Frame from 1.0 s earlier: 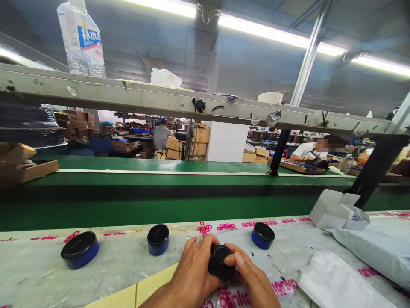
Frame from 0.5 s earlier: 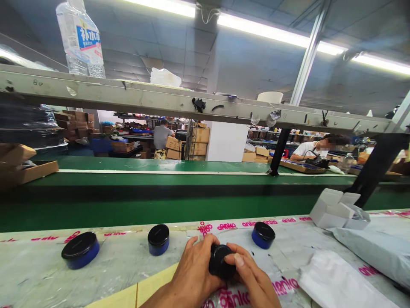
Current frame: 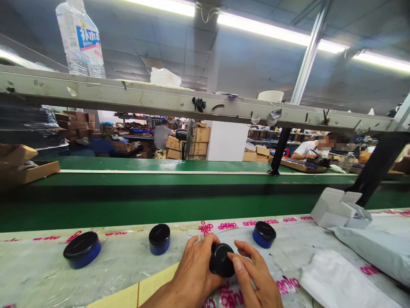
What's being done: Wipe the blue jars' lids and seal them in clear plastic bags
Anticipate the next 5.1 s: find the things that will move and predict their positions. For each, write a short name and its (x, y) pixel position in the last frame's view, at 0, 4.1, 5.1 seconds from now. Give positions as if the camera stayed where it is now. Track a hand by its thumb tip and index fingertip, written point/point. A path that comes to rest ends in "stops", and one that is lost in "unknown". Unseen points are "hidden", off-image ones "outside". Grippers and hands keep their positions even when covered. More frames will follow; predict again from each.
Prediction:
blue jar with black lid: (222, 260) (261, 231) (261, 231)
left hand: (219, 279)/(222, 249) outside outside
right hand: (238, 262)/(227, 255) (349, 282)/(342, 293) (310, 266)/(307, 278)

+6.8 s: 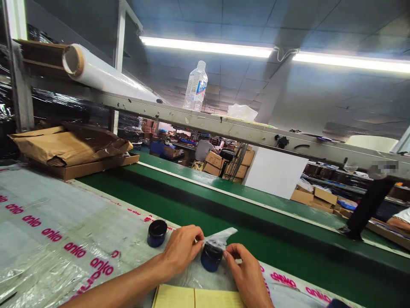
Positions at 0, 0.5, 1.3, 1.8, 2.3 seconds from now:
blue jar with black lid: (211, 256) (211, 256) (215, 256) (215, 255) (213, 248)
clear plastic bag: (218, 239) (219, 246) (217, 249) (218, 249) (214, 246)
left hand: (199, 242)/(202, 244) (199, 249)/(197, 254) (200, 253)/(201, 259) (207, 229)/(206, 237) (217, 260)/(215, 225)
right hand: (226, 251)/(225, 257) (231, 266)/(221, 267) (230, 261)/(226, 268) (237, 233)/(235, 239) (229, 250)/(224, 250)

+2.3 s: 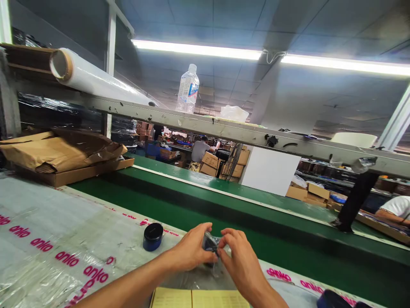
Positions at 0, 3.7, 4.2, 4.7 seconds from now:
blue jar with black lid: (209, 248) (76, 235) stops
clear plastic bag: (211, 246) (77, 232) stops
clear plastic bag: hidden (253, 274) (180, 253) (173, 235)
left hand: (214, 261)/(212, 225) (254, 301)/(243, 273) (182, 250)/(176, 250) (168, 234)/(167, 236)

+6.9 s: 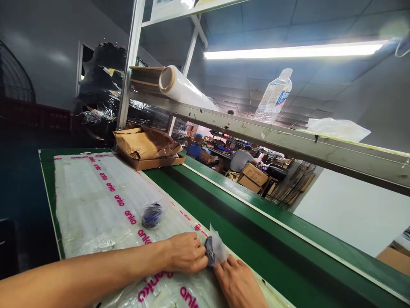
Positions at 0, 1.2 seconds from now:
clear plastic bag: (216, 246) (206, 250)
left hand: (201, 257)/(197, 261) (212, 274)/(213, 234)
right hand: (224, 275)/(216, 275) (221, 261)/(217, 261)

